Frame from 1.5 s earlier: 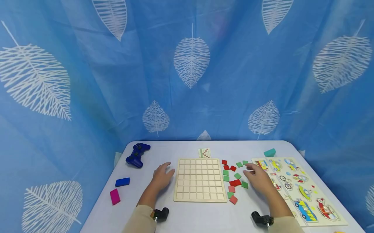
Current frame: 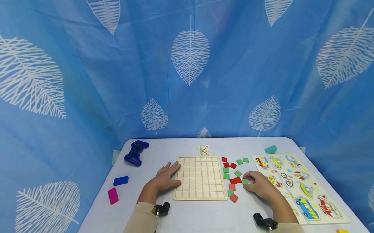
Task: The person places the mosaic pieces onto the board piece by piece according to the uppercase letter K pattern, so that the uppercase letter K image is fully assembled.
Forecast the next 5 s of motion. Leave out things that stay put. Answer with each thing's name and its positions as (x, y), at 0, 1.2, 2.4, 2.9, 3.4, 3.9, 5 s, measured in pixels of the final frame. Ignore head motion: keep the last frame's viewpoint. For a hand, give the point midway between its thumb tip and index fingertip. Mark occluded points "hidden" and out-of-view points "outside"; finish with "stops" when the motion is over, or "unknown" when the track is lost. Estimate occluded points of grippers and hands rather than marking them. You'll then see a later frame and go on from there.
green square mosaic tile: (245, 182) (242, 177) (208, 161) (194, 158) (186, 157) stops
right hand: (244, 184) (242, 178) (208, 161) (193, 158) (186, 158) stops

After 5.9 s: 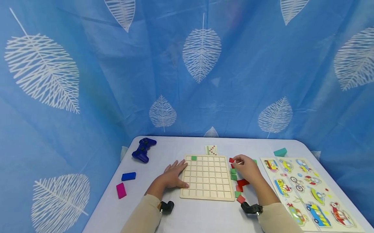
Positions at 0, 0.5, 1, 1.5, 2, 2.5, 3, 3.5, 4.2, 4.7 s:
green square mosaic tile: (246, 175) (246, 175) (247, 172) (247, 173) (244, 169) (224, 163) (210, 159) (198, 159) (194, 162) (194, 163)
right hand: (234, 163) (247, 173) (250, 174) (249, 175) (246, 172) (224, 164) (210, 160) (198, 160) (196, 164) (195, 164)

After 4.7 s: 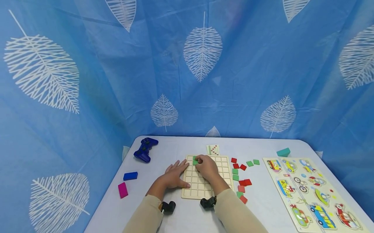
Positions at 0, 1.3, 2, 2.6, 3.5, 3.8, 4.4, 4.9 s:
green square mosaic tile: (236, 177) hidden (235, 176) (236, 177) (212, 169) (202, 168) (195, 166) (194, 167)
right hand: (197, 163) (228, 167) (237, 179) (237, 180) (213, 171) (203, 169) (196, 168) (196, 169)

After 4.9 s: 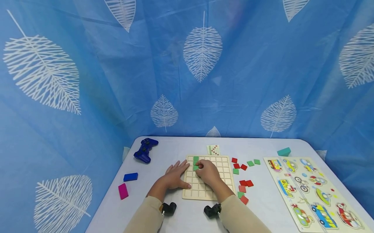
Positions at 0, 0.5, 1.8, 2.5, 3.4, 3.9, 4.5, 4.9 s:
green square mosaic tile: (236, 172) (236, 172) hidden (235, 171) (236, 172) (236, 172) (231, 168) (217, 168)
right hand: (197, 170) (196, 170) (228, 166) (239, 173) (238, 174) (238, 174) (232, 171) (218, 169)

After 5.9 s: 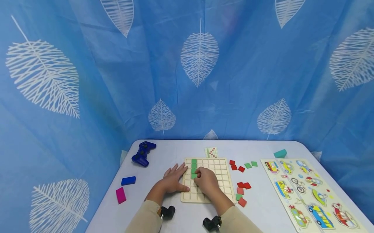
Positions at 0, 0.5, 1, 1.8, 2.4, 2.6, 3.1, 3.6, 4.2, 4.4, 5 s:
right hand: (197, 178) (196, 178) (197, 179) (198, 179) (223, 165) (237, 166) (263, 162) (260, 164) (258, 166) (258, 166) (256, 164)

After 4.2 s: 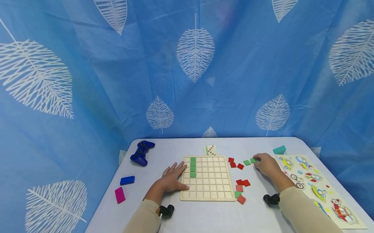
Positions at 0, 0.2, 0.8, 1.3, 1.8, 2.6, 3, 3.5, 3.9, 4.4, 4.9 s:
green square mosaic tile: (253, 161) (253, 161) (251, 159) (226, 158) (203, 168) (193, 178) stops
right hand: (256, 163) (257, 163) (254, 161) (228, 159) (203, 170) (195, 180) (195, 181) (194, 182) (194, 182) (201, 173) (229, 166)

